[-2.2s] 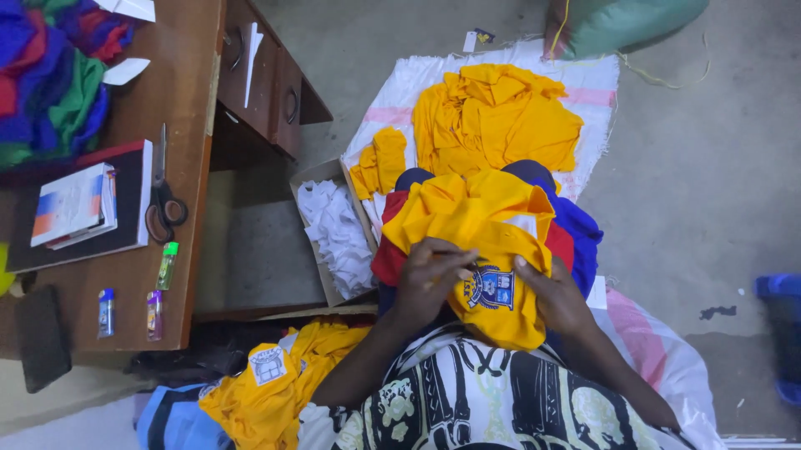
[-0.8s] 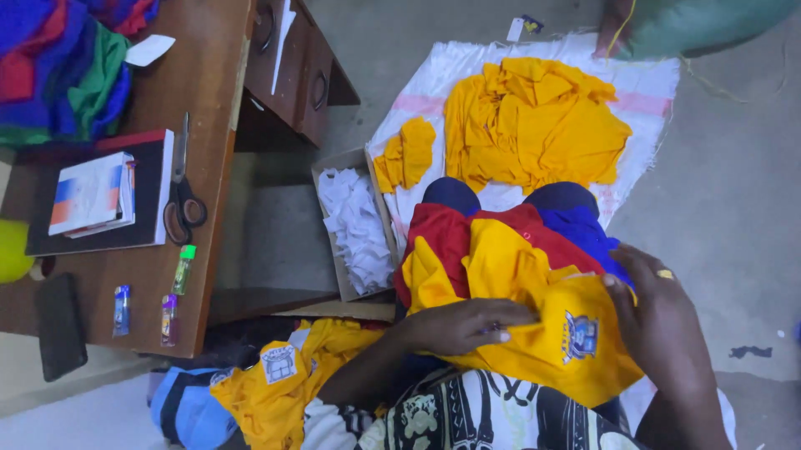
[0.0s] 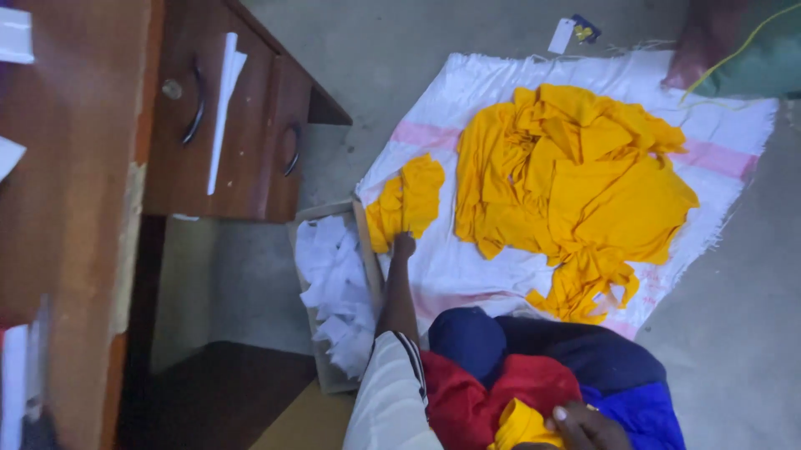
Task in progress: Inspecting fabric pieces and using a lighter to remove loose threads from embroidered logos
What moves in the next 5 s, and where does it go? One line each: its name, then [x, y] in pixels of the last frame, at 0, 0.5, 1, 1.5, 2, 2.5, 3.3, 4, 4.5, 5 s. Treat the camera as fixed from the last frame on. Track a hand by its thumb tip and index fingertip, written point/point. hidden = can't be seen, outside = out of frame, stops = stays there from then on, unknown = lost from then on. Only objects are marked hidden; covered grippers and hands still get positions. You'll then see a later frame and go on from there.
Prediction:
yellow polo shirt with crest: [404, 202] [461, 236] [519, 325] [528, 306] [535, 293] [541, 294] [550, 270] [548, 275] [554, 274] [557, 276]
purple lighter: hidden hidden hidden hidden hidden [441, 269] [513, 308] [495, 316] hidden hidden
left hand: [412, 231]/[412, 220] [436, 240]/[421, 211] [447, 351]/[469, 345] [458, 273]/[473, 264] [488, 286]/[488, 293] [463, 250]/[469, 236] [514, 322]/[516, 285] [513, 327]/[520, 301] [516, 324]/[525, 302] [513, 322]/[519, 297]
right hand: [561, 415]/[554, 429] [557, 350]/[533, 354] [562, 291]/[528, 297] [567, 309]/[573, 292] [507, 345]/[511, 286] [524, 324]/[517, 304] [549, 288]/[545, 268] [551, 291]/[557, 268] [550, 282]/[553, 267] [548, 283]/[554, 270]

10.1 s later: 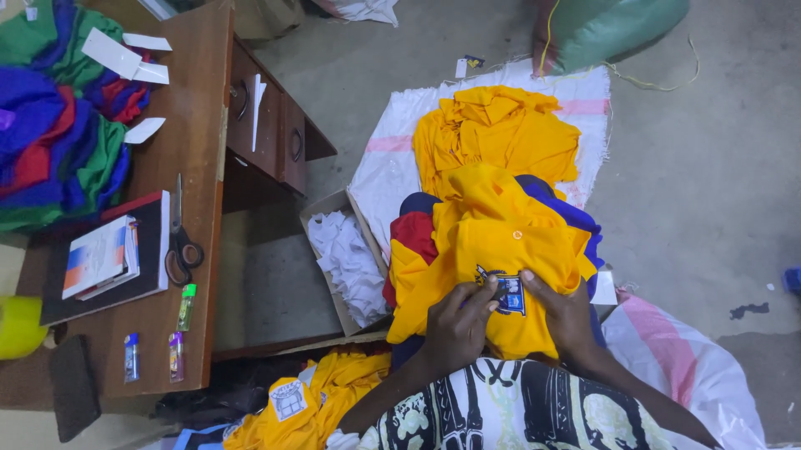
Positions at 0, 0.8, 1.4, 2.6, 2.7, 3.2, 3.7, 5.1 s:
left hand: [490, 305]/[494, 278] [492, 305]/[500, 281] [488, 303]/[492, 277] [472, 302]/[472, 274] [474, 303]/[476, 277] [461, 295]/[464, 273] [466, 290]/[460, 263] [478, 298]/[475, 276]
right hand: [526, 277]/[528, 260] [530, 273]/[538, 248] [526, 280]/[529, 260] [554, 264]/[513, 263] [552, 262]/[514, 258] [551, 261]/[512, 265] [521, 328]/[499, 295] [507, 313]/[502, 289]

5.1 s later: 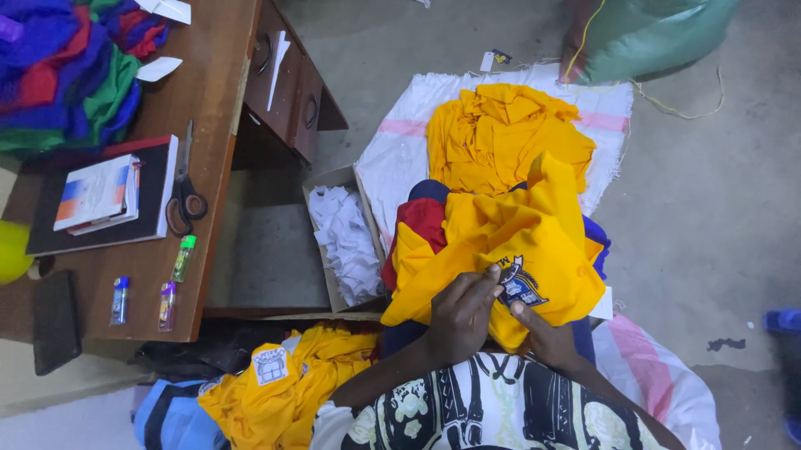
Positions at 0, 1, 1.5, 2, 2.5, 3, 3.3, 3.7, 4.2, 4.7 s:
yellow polo shirt with crest: [538, 256] [531, 261] [531, 260] [551, 268] [539, 261] stops
purple lighter: hidden [455, 273] [462, 289] [468, 291] [475, 294] hidden hidden hidden hidden hidden
left hand: [500, 289]/[501, 267] [482, 276]/[484, 272] [478, 281]/[477, 285] [464, 273]/[465, 278] [488, 296]/[485, 263] [491, 287]/[486, 260] [488, 287]/[484, 261] [488, 287]/[486, 262] [493, 293]/[487, 264] [493, 294]/[487, 264]
right hand: [520, 308]/[517, 285] [530, 320]/[526, 303] [534, 329]/[533, 307] [565, 301]/[558, 271] [538, 292]/[520, 291] [542, 309]/[542, 277] [543, 311]/[542, 283] [539, 313]/[541, 278] [530, 314]/[522, 294] [532, 303]/[524, 278]

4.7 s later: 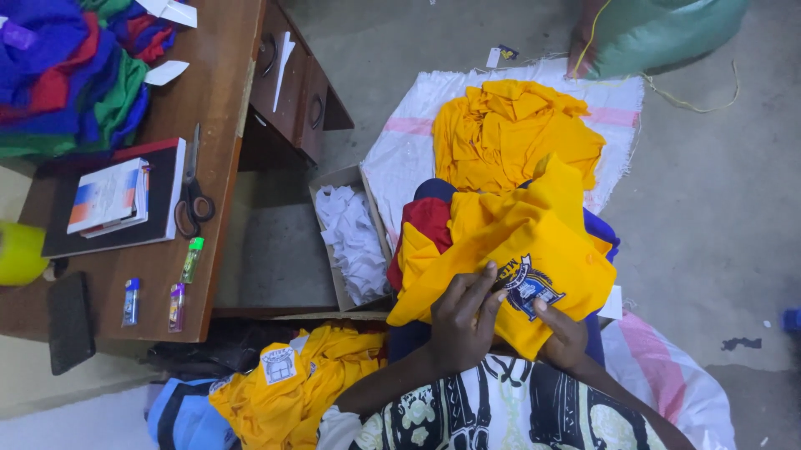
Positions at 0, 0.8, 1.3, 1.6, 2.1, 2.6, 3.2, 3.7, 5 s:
purple lighter: hidden hidden [445, 274] [435, 255] [438, 251] [446, 243] [445, 249] [456, 288] [490, 307]
left hand: [499, 295]/[493, 265] [496, 288]/[490, 259] [480, 289]/[504, 282] [480, 286]/[497, 286] [483, 293]/[495, 276] [487, 292]/[492, 287] [491, 289]/[493, 289] [488, 298]/[499, 275] [510, 309]/[505, 282]
right hand: [539, 303]/[531, 277] [539, 304]/[530, 278] [542, 294]/[539, 265] [538, 295]/[533, 266] [536, 298]/[529, 270] [532, 298]/[523, 270] [536, 301]/[525, 275] [545, 280]/[540, 253] [550, 271]/[541, 253]

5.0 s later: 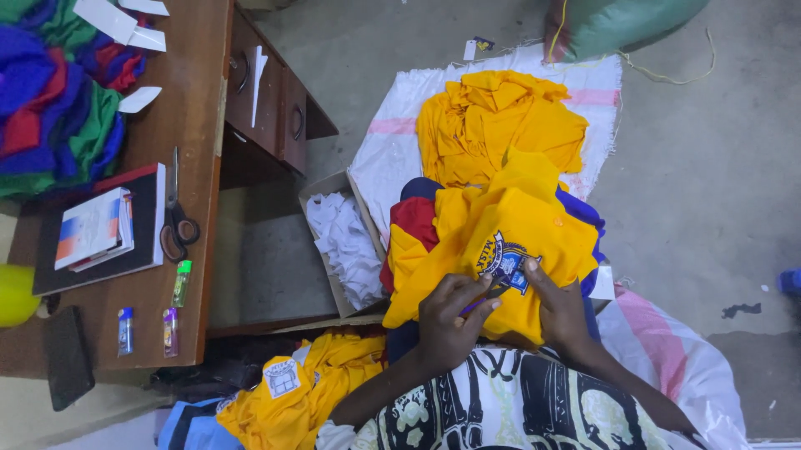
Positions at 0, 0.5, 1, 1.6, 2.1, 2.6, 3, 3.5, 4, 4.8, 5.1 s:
left hand: [495, 304]/[488, 278] [495, 306]/[493, 280] [501, 309]/[502, 290] [491, 294]/[493, 283] [487, 294]/[484, 275] [486, 292]/[482, 272] [481, 292]/[481, 271] [485, 294]/[481, 277] [484, 294]/[481, 275] [484, 295]/[481, 277] [478, 289]/[480, 279]
right hand: [531, 263]/[522, 245] [539, 263]/[523, 251] [535, 260]/[519, 249] [532, 263]/[529, 246] [544, 266]/[533, 256] [542, 269]/[530, 259] [540, 273]/[526, 263] [544, 270]/[521, 265] [545, 272]/[526, 263] [540, 272]/[522, 265] [542, 268]/[516, 267]

